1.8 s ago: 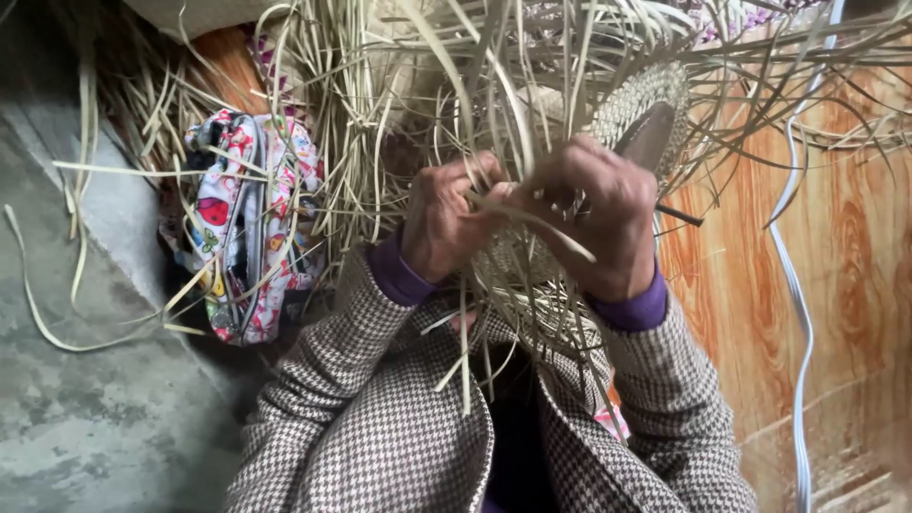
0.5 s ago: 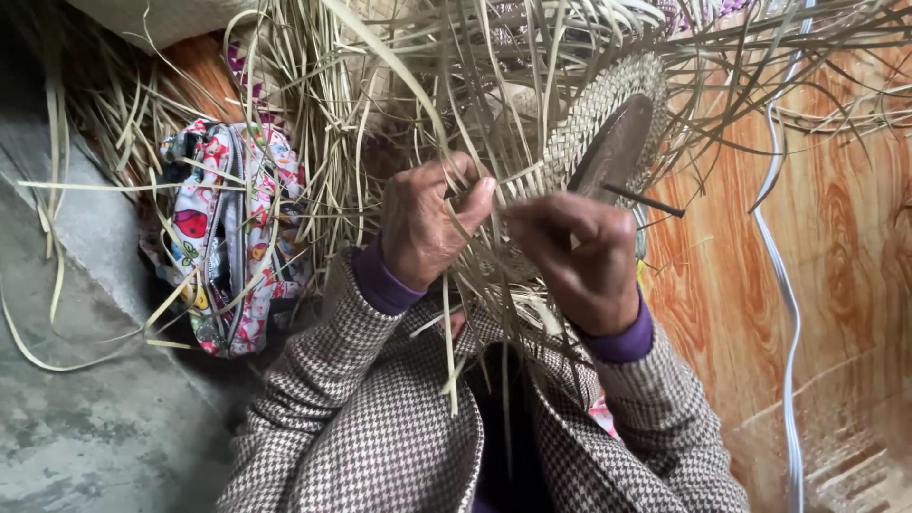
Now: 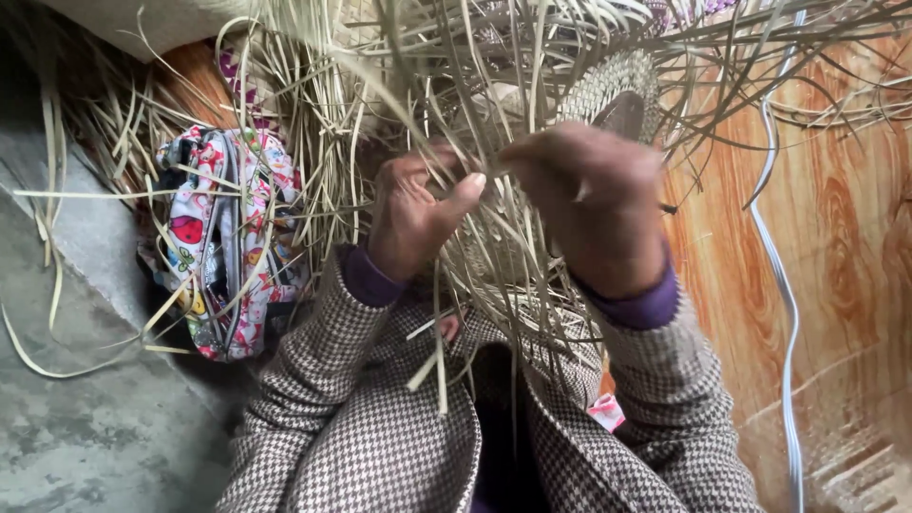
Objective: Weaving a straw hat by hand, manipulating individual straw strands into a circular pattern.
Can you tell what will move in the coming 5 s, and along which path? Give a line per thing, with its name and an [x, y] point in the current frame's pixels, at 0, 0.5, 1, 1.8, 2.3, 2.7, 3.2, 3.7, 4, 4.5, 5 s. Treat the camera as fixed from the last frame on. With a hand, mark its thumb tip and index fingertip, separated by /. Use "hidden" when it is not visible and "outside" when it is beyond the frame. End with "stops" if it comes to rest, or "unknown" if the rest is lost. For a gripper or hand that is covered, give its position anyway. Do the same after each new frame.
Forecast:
partly woven straw hat on wooden form: [563, 157] [572, 145] [566, 159] [567, 159] [566, 162] [574, 164] [573, 164] [567, 163] [566, 163] [565, 165] [558, 174]
left hand: [475, 185]/[443, 160] [480, 185]/[473, 181] [487, 182]/[487, 179] [486, 178]/[493, 179] [486, 185]/[486, 186] [501, 190]/[486, 193] [493, 198]/[491, 164] [479, 170]/[489, 179] [494, 180]/[496, 180] [481, 177]/[479, 183] [488, 174]/[488, 146]
right hand: [516, 155]/[503, 166] [499, 182]/[505, 195] [503, 213]/[514, 203] [516, 201]/[512, 212] [499, 218]/[505, 221] [518, 183]/[508, 182] [476, 156]/[486, 128] [513, 221]/[504, 230] [507, 222]/[507, 217] [530, 232]/[513, 216] [575, 134]/[583, 92]

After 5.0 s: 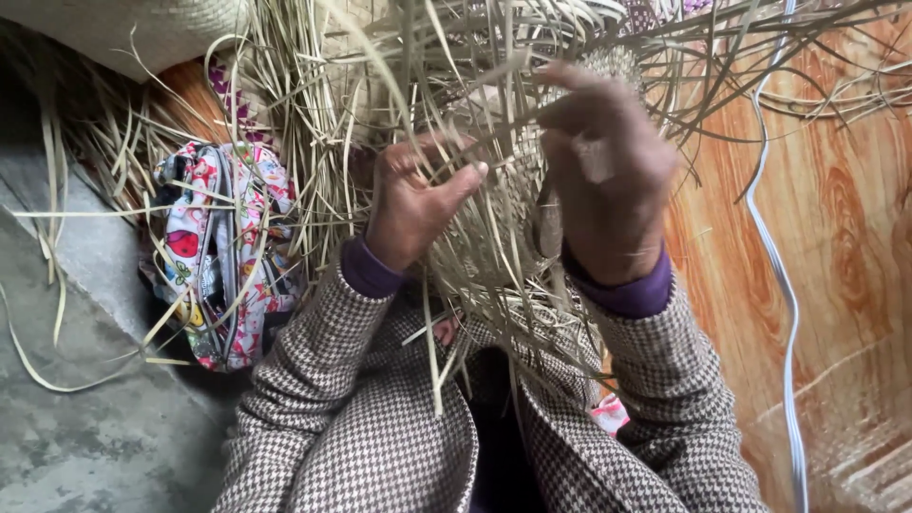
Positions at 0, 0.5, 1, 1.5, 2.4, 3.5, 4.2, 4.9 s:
partly woven straw hat on wooden form: [539, 164] [549, 158] [548, 161] [546, 160] [546, 158] [546, 155] [553, 156] [556, 156]
left hand: [476, 169]/[472, 141] [476, 166]/[476, 164] [479, 177]/[458, 206] [490, 170]/[486, 168] [485, 167]/[477, 171] [473, 159]/[484, 164] [506, 150]/[508, 135] [490, 159]/[484, 127]
right hand: [550, 122]/[550, 79] [488, 148]/[499, 155] [476, 149]/[485, 153] [521, 214]/[512, 209] [509, 195]/[506, 202] [497, 139]/[506, 147] [520, 97]/[516, 95] [520, 160]/[525, 175]

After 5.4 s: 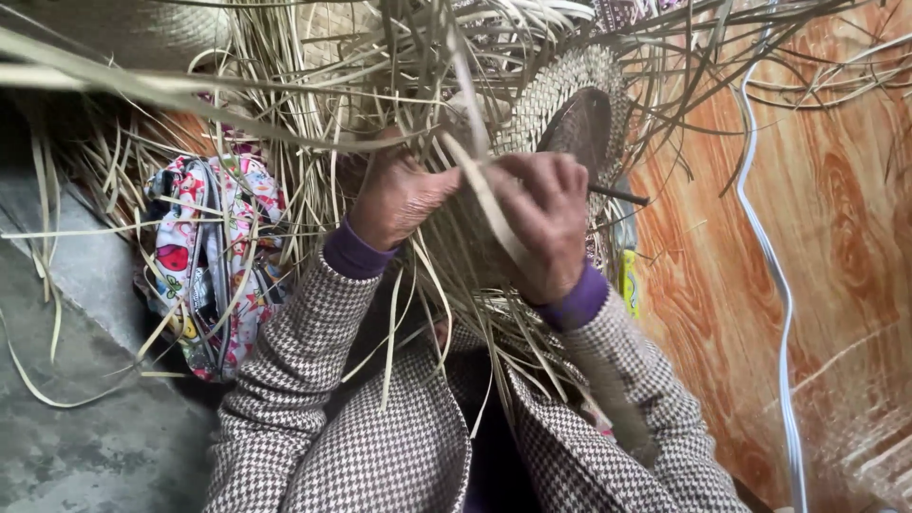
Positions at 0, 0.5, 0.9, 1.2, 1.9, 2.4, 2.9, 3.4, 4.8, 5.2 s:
partly woven straw hat on wooden form: [530, 150] [513, 165] [518, 162] [521, 160] [520, 155] [523, 158] [511, 164] [515, 164] [522, 161] [516, 168]
left hand: [475, 176]/[471, 139] [401, 124]/[432, 121] [440, 181]/[430, 187] [436, 169]/[434, 177] [466, 181]/[467, 169] [481, 171]/[463, 161] [448, 159]/[352, 82] [432, 190]/[431, 196] [378, 210]/[386, 207] [305, 247]/[303, 246]
right hand: [476, 210]/[478, 177] [439, 306]/[440, 312] [470, 272]/[451, 274] [435, 290]/[417, 281] [494, 205]/[499, 209] [489, 144]/[484, 142] [696, 174]/[717, 152] [485, 163]/[474, 153] [436, 209]/[479, 151] [532, 166]/[538, 173]

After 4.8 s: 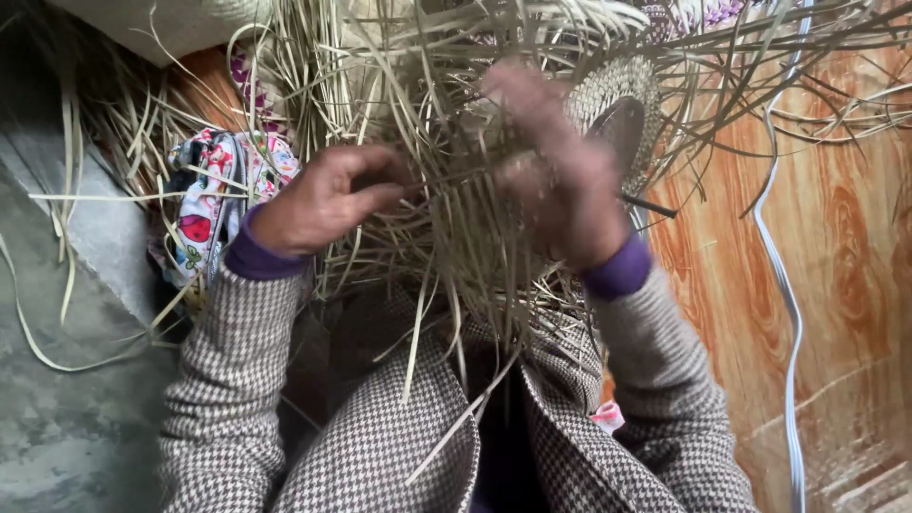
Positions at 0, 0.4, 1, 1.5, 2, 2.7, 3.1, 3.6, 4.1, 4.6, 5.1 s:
partly woven straw hat on wooden form: [556, 164] [551, 171] [553, 169] [544, 161] [524, 160] [555, 163] [549, 158] [543, 160] stops
knife with yellow-green handle: [648, 273] [648, 273] [648, 273] [648, 273] [632, 241] [621, 221] [625, 220] [773, 281] [590, 117] [572, 121] [678, 204]
left hand: [399, 200]/[407, 198] [320, 233]/[318, 232] [329, 333]/[328, 321] [515, 316]/[500, 305] [534, 242]/[538, 235] [517, 132]/[522, 133] [525, 133]/[520, 121] [524, 129]/[522, 128] [527, 147]/[526, 146] [534, 148]/[531, 151] [526, 153]/[525, 155]
right hand: [462, 206]/[509, 148] [571, 171]/[576, 178] [510, 180]/[517, 171] [501, 158]/[491, 148] [573, 144]/[572, 140] [623, 222]/[639, 219] [625, 228]/[636, 222] [723, 264]/[786, 281] [539, 166]/[566, 156] [519, 146]/[552, 143] [656, 211]/[658, 221]

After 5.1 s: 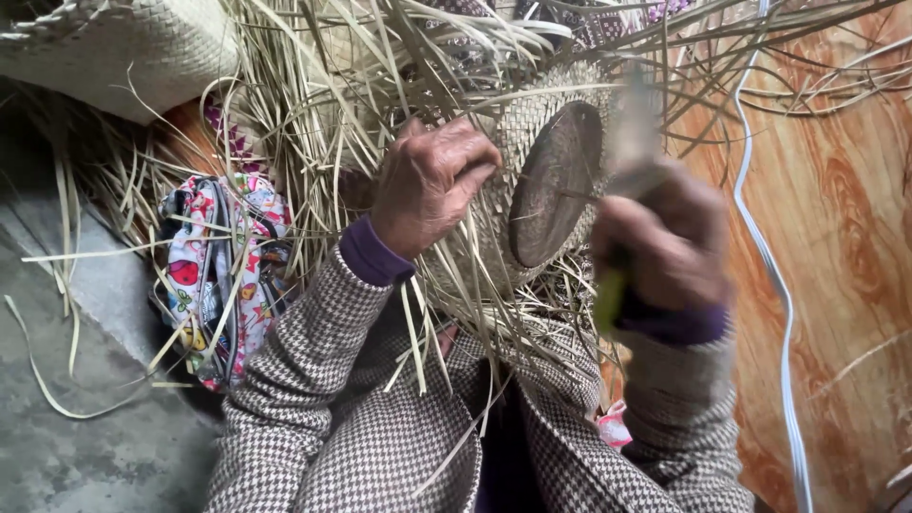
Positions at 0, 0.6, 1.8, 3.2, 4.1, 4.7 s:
partly woven straw hat on wooden form: [513, 178] [516, 182] [494, 179] [507, 179] stops
knife with yellow-green handle: [627, 192] [769, 243] hidden [602, 257] stops
left hand: [493, 168]/[492, 170] [487, 180]/[465, 186] [184, 213]/[216, 228] [415, 215]/[413, 235] [419, 215]/[420, 225] [410, 218]/[413, 230]
right hand: [608, 201]/[611, 210] [797, 212]/[779, 234] [566, 205]/[568, 191] [389, 284]/[382, 269] [524, 205]/[520, 200] [490, 266]/[485, 271]

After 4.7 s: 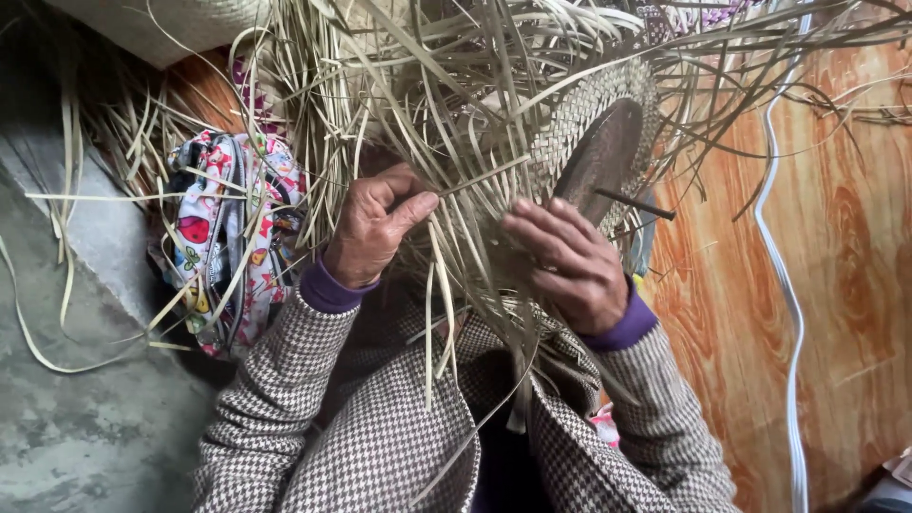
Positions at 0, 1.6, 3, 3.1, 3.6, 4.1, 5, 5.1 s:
partly woven straw hat on wooden form: [549, 171] [553, 171] [503, 196] [505, 191] [517, 188] [519, 181] [515, 201] [512, 202]
left hand: [430, 197]/[430, 211] [449, 183]/[444, 197] [446, 189]/[447, 181] [443, 188]/[446, 191] [440, 189]/[443, 196] [445, 190]/[444, 197] [447, 193]/[445, 201] [444, 191]/[440, 206]
right hand: [513, 263]/[504, 266] [435, 183]/[440, 179] [464, 203]/[479, 221] [461, 210]/[474, 223] [473, 225]/[486, 256] [450, 234]/[468, 241] [498, 194]/[506, 189] [489, 193]/[487, 185]

